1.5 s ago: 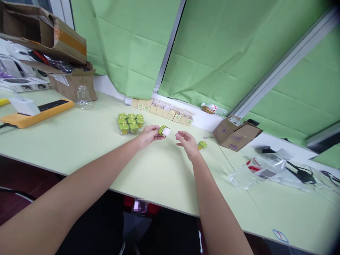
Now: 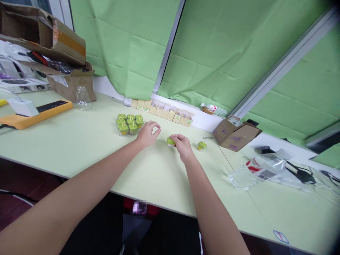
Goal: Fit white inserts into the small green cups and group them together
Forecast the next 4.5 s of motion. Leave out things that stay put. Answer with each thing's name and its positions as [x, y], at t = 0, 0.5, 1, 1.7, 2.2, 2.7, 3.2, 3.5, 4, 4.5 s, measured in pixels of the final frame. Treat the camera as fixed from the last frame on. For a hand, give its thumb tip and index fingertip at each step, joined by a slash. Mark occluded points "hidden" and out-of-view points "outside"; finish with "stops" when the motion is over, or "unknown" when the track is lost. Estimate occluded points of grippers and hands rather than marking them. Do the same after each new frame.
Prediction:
clear plastic cup base: hidden [165, 144] [168, 150] [168, 150] [168, 150] [167, 148] [167, 149] [169, 147] hidden hidden
left hand: [160, 131]/[161, 129] [164, 147]/[167, 138] [173, 150]/[173, 135] [169, 142]/[169, 131] [170, 143]/[170, 132] [168, 151]/[171, 141] [169, 146]/[170, 141] [165, 139]/[166, 139] [163, 138]/[165, 139] [143, 125]/[146, 122]
right hand: [170, 135]/[170, 137] [176, 132]/[174, 135] [176, 132]/[175, 137] [172, 132]/[172, 134] [174, 131]/[173, 134] [172, 136]/[170, 138] [168, 141]/[167, 141] [174, 139]/[170, 136] [193, 141]/[190, 139] [197, 145]/[192, 141]

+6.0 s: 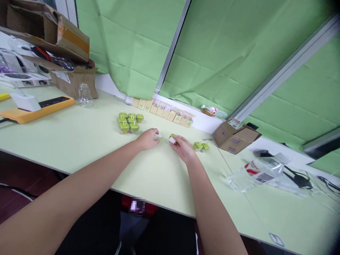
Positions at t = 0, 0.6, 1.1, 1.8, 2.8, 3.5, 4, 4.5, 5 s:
small green cup: [173, 137] [168, 139] [167, 140] [166, 142] [164, 137] [167, 137] stops
left hand: [159, 140]/[158, 135] [164, 145]/[173, 140] [167, 145]/[176, 139] [167, 148]/[175, 140] [163, 144]/[170, 134] [168, 144]/[173, 135] stops
right hand: [174, 136]/[176, 137] [167, 142]/[167, 140] [167, 142]/[167, 141] [169, 142]/[166, 143] [169, 139]/[170, 140] stops

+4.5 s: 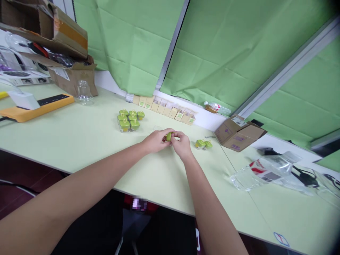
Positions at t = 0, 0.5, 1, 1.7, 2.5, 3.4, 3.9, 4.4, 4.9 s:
small green cup: [169, 136] [169, 137] [169, 136] [170, 136] [166, 136] [166, 137] [166, 137] [165, 134] [163, 142]
left hand: [170, 143]/[176, 133] [170, 143]/[176, 133] [169, 142]/[177, 133] [170, 143]/[176, 133] [168, 143]/[170, 135] [168, 145]/[169, 136] [168, 144]/[170, 136] [168, 141]/[168, 133] [166, 148]/[169, 139]
right hand: [172, 137]/[171, 136] [172, 137]/[171, 136] [172, 137]/[171, 136] [172, 136]/[171, 136] [176, 132]/[178, 134] [177, 135]/[177, 135] [176, 135]/[176, 133] [181, 131]/[183, 131] [181, 132]/[182, 133]

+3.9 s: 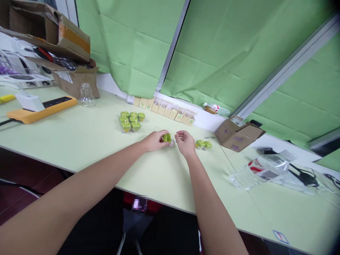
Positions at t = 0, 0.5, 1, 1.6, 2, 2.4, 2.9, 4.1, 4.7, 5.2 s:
small green cup: [167, 137] [165, 135] [164, 142] [163, 141] [165, 136] [165, 138] hidden [170, 135] [175, 132] [174, 132]
left hand: [168, 144]/[170, 137] [168, 141]/[168, 133] [166, 148]/[169, 139] [166, 149]/[166, 143] [167, 141]/[170, 133] [166, 142]/[173, 135] [165, 142]/[172, 139] [169, 139]/[177, 132] [170, 130]/[172, 131] [172, 133]/[170, 134]
right hand: [176, 135]/[177, 134] [181, 131]/[183, 132] [181, 132]/[182, 133] [181, 133]/[181, 133] [171, 136]/[171, 136] [169, 139]/[166, 138] [168, 139]/[166, 142] [169, 135]/[172, 133] [173, 133]/[174, 130] [172, 133]/[172, 131]

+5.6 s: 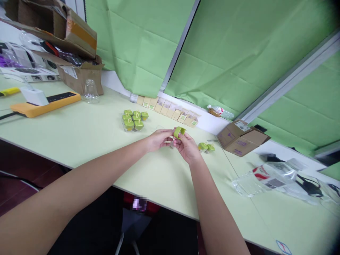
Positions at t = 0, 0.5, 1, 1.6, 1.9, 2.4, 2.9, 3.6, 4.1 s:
small green cup: [179, 132] [173, 130] stops
white insert: hidden [174, 143] [179, 136] [177, 133] [176, 133] stops
left hand: [178, 132]/[179, 133] [172, 127]/[169, 130] [170, 126]/[169, 129] [171, 126]/[169, 129] [171, 127]/[170, 128] [170, 127]/[169, 129] [170, 125]/[170, 129] [171, 128]/[173, 129] [172, 128]/[173, 130]
right hand: [177, 133]/[175, 131] [170, 144]/[171, 140] [178, 134]/[181, 133] [178, 134]/[178, 130] [175, 134]/[176, 129] [173, 133]/[177, 130] [174, 132]/[177, 131] stops

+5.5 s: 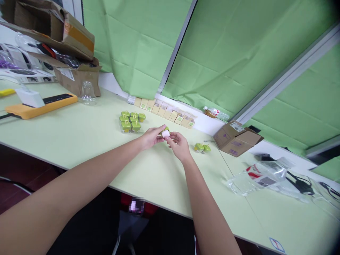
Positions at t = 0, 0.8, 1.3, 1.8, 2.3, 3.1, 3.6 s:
small green cup: [165, 130] [168, 136] [174, 134] [179, 133] [177, 132] [177, 134] [182, 132]
white insert: [166, 134] [169, 135] [170, 136] [174, 133] [173, 133] [173, 133] [178, 132]
left hand: [167, 125]/[168, 130] [174, 136]/[170, 135] [173, 134]/[171, 130] [172, 135]/[170, 132] [171, 134]/[169, 132] [172, 136]/[170, 131] [165, 127]/[163, 126]
right hand: [166, 137]/[169, 134] [171, 135]/[170, 135] [176, 132]/[174, 133] [179, 132]/[178, 132] [179, 131]/[178, 132] [177, 133]/[176, 133] [182, 133]/[183, 133]

